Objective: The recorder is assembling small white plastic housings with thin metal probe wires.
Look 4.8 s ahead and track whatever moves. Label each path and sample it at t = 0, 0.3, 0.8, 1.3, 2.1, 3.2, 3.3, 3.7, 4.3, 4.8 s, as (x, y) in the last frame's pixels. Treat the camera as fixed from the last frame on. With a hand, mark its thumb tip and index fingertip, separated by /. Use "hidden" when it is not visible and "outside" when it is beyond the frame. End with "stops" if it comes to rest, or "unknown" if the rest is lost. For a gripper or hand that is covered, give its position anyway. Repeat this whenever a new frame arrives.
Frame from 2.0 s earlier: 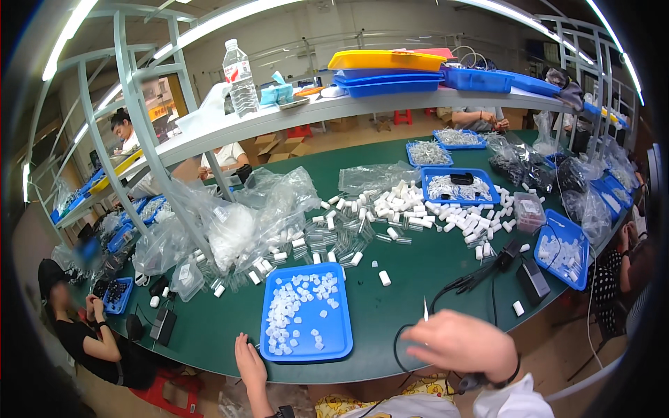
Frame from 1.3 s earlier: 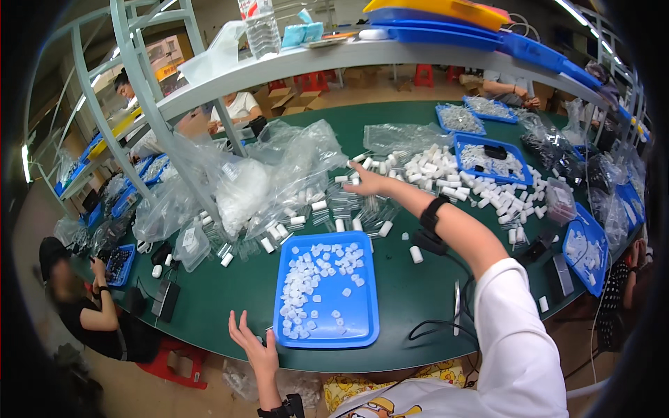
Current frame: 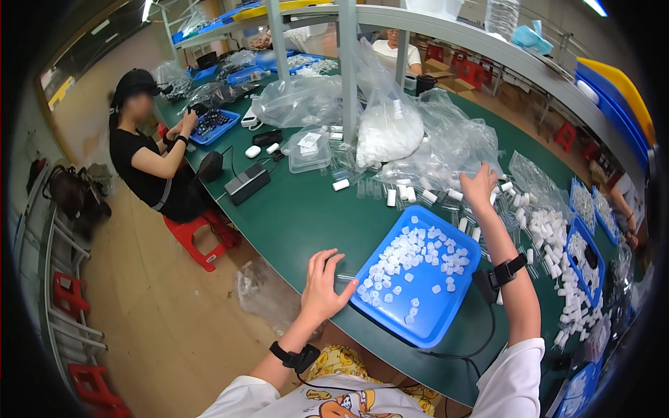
clear plastic bag filled with white parts: (389, 125) (389, 125) (389, 125) (389, 125) (394, 129) (387, 132) (387, 132) (385, 135) (390, 132) (372, 132)
right hand: (461, 175)/(484, 160) (418, 208)/(429, 182) (391, 295)/(388, 250) (382, 221)/(388, 193) (360, 145)/(359, 135) (348, 158)/(349, 155) (347, 158)/(348, 155) (344, 159)/(347, 155) (346, 160)/(352, 157) (387, 88)/(385, 97)

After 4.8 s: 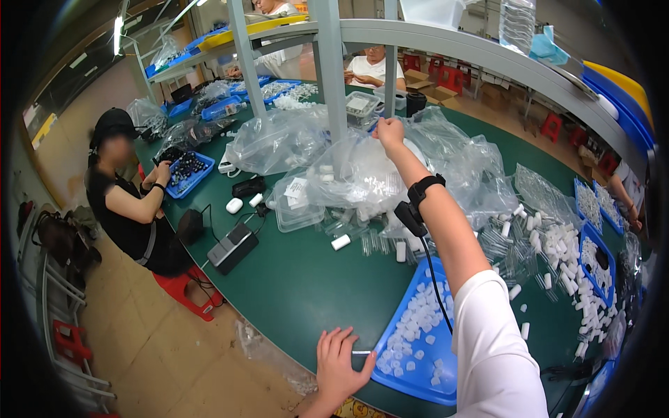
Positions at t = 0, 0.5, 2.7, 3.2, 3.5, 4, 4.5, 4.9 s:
clear lidded box of metal probe wires: (362, 107) (359, 108) (374, 113) (436, 165) (455, 260) (451, 354) (447, 353) (443, 354)
left hand: (371, 353)/(357, 340) (370, 358)/(354, 339) (371, 352)/(357, 339) (367, 348)/(355, 338) (362, 355)/(350, 340) (400, 362)/(412, 326) (397, 360)/(411, 332) (394, 363)/(408, 335)
right hand: (374, 118)/(373, 128) (360, 117)/(362, 119) (392, 112)/(393, 115) (469, 169)/(473, 170) (509, 256)/(506, 260) (525, 335)/(506, 338) (521, 334)/(503, 337) (520, 335)/(500, 336)

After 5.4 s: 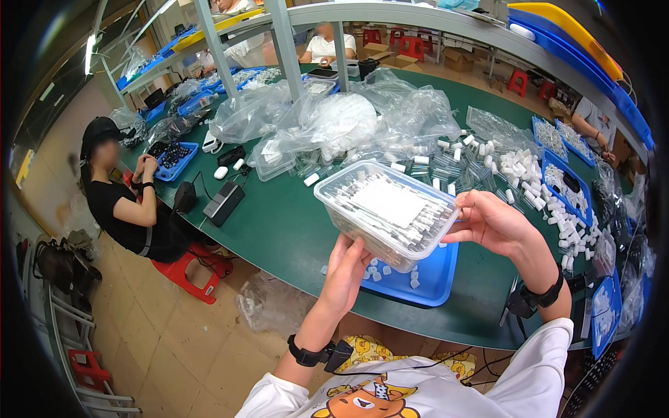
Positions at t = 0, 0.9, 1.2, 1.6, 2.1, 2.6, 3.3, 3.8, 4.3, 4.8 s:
clear lidded box of metal probe wires: (386, 212) (387, 214) (388, 214) (389, 215) (390, 214) (392, 214) (395, 216) (397, 217) (396, 234) (393, 239)
right hand: (460, 200)/(444, 207) (461, 202)/(446, 210) (463, 202)/(448, 210) (462, 202)/(449, 211) (464, 202)/(451, 212) (466, 202)/(452, 212) (468, 206)/(455, 215) (469, 207)/(457, 216) (450, 233)/(450, 241) (439, 238)/(433, 242)

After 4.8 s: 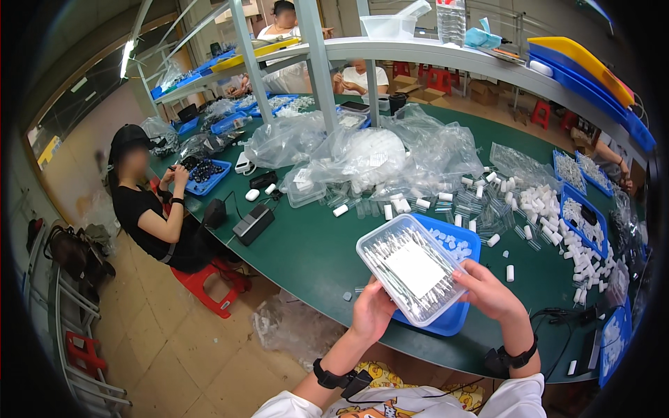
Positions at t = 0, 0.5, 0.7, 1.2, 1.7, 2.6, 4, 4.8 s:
blue tray of small white plastic caps: (444, 256) (444, 256) (444, 256) (444, 256) (444, 256) (428, 274) (427, 251) (432, 253)
clear lidded box of metal probe wires: (413, 270) (399, 151) (380, 112) (346, 110) (348, 117) stops
left hand: (375, 279)/(397, 266) (318, 273)/(312, 261) (327, 276)/(315, 260) (325, 279)/(314, 261) (321, 277)/(312, 262) (384, 309)/(373, 307) (392, 315)/(362, 300) (347, 304)/(339, 290)
right hand: (455, 271)/(450, 275) (426, 149)/(422, 154) (391, 108)/(395, 111) (349, 117)/(353, 120) (368, 119)/(373, 120) (450, 324)/(453, 329) (463, 324)/(482, 303) (473, 323)/(488, 303)

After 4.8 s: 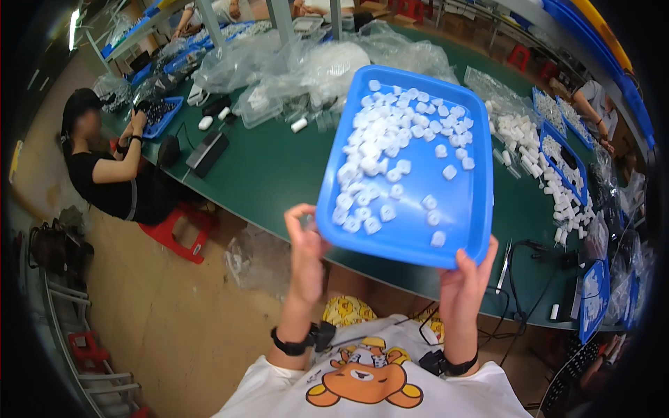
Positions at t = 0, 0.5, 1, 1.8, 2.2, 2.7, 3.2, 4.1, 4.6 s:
blue tray of small white plastic caps: (409, 165) (420, 195) (381, 199) (378, 193) stops
small clear plastic tube: hidden hidden hidden hidden hidden hidden hidden (375, 256) (499, 154)
left hand: (311, 228)/(301, 212) (213, 325)/(216, 325) (308, 307)/(311, 309) (319, 298)/(316, 297) (314, 302)/(287, 292) (298, 292)/(275, 282) (300, 295)/(278, 291) (360, 292)/(356, 281) (404, 331)/(416, 322)
right hand: (461, 252)/(475, 229) (474, 253)/(476, 238) (442, 248)/(449, 231) (333, 273)/(331, 270) (366, 254)/(368, 254) (371, 258)/(374, 259) (369, 258)/(371, 260) (386, 265)/(388, 250) (504, 147)/(510, 153)

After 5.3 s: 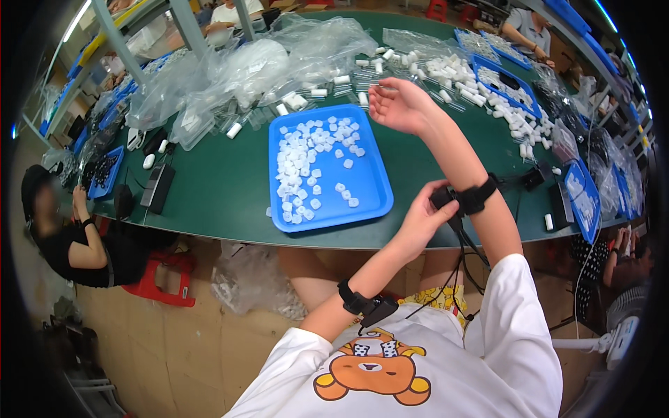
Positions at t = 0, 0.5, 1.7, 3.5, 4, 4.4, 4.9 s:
blue tray of small white plastic caps: (328, 167) (325, 170) (364, 157) (382, 25) stops
left hand: (457, 203)/(453, 182) (272, 221)/(267, 206) (270, 203)/(264, 193) (265, 207)/(261, 200) (378, 223)/(371, 198) (448, 229)/(450, 208) (473, 221)/(479, 208)
right hand: (379, 83)/(373, 88) (378, 198)/(386, 205) (439, 160)/(431, 161) (409, 26)/(407, 29) (477, 186)/(473, 170) (511, 177)/(520, 173) (512, 175)/(529, 157)

